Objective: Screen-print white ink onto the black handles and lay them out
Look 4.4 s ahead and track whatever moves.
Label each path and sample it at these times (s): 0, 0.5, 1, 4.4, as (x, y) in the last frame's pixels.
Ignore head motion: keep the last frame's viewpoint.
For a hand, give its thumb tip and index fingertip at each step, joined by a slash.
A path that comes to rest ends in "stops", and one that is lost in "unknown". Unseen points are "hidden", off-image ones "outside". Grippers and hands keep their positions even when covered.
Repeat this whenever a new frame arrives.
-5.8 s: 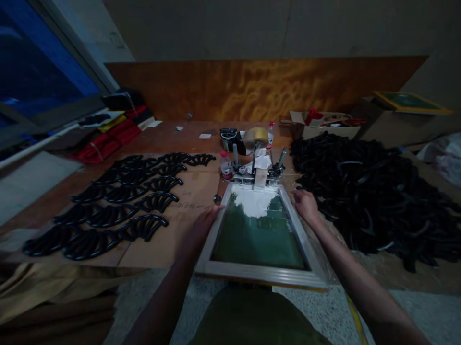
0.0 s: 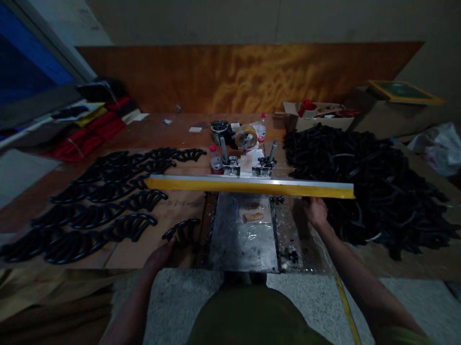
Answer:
aluminium-framed green printing screen: (249, 184) (261, 175) (250, 230) (251, 230)
curved black handle: hidden (243, 210) hidden (161, 240)
left hand: (178, 236)/(177, 244) (194, 175)/(202, 186) (206, 221)/(210, 214) (201, 209)/(211, 208)
right hand: (304, 205)/(305, 199) (243, 210)/(237, 200) (278, 190)/(278, 179) (277, 192)/(272, 188)

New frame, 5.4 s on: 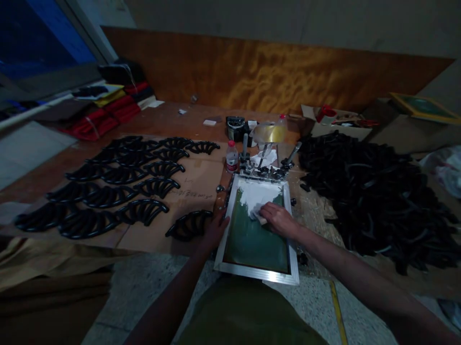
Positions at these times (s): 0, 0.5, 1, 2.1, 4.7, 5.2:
aluminium-framed green printing screen: (258, 228) (258, 229) (292, 181) (275, 178) stops
small ink squeegee: (259, 214) (260, 203) hidden hidden hidden hidden
loose bunch of black handles: hidden hidden hidden hidden (373, 247) (342, 231)
left hand: (228, 217)/(227, 210) (229, 217)/(228, 210) (219, 169)/(231, 168) (165, 235)/(168, 238) unknown
right hand: (267, 217)/(261, 218) (264, 206)/(258, 202) (292, 192)/(292, 189) (192, 229)/(195, 222) (403, 245)/(413, 255) (370, 228)/(375, 229)

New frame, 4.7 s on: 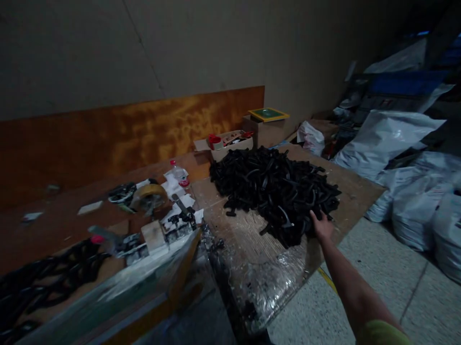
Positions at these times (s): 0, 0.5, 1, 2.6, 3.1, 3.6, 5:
aluminium-framed green printing screen: (122, 292) (122, 292) (122, 292) hidden outside hidden (118, 290)
loose bunch of black handles: (301, 226) (273, 236) (249, 237) hidden hidden hidden hidden
right hand: (311, 212)/(320, 213) (284, 220)/(290, 215) (263, 236)/(256, 219) unknown

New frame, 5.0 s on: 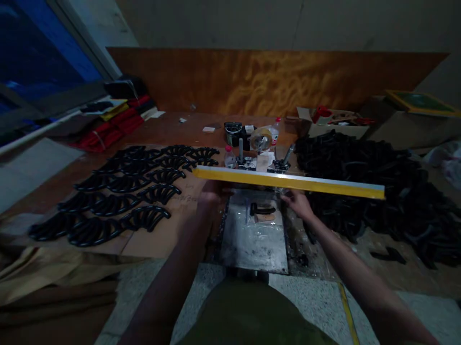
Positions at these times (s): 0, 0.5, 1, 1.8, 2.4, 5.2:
aluminium-framed green printing screen: (282, 180) (274, 184) (274, 184) (263, 226) (258, 229) (262, 230)
curved black handle: (262, 209) hidden hidden (199, 222) stops
curved black handle: hidden hidden (305, 204) hidden hidden (191, 228)
right hand: (285, 196)/(285, 191) (280, 215)/(275, 215) (304, 209)/(301, 203) (293, 191)/(291, 189) (267, 209)/(262, 208) (294, 200)/(289, 199)

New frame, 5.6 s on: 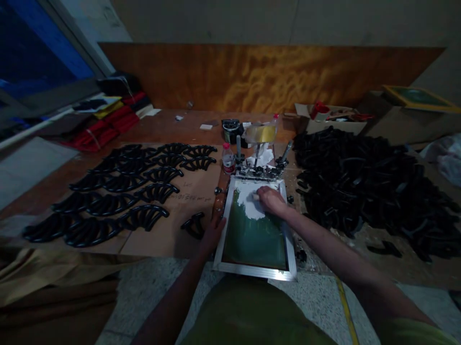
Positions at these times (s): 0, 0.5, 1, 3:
aluminium-framed green printing screen: (256, 226) (257, 228) (268, 210) (262, 222)
small ink squeegee: (256, 196) (257, 213) hidden hidden
left hand: (224, 219)/(224, 212) (225, 217)/(224, 211) (211, 186)/(223, 189) (212, 198)/(222, 199)
right hand: (263, 200)/(259, 199) (263, 213)/(258, 213) (292, 169)/(292, 163) (285, 203)/(280, 198)

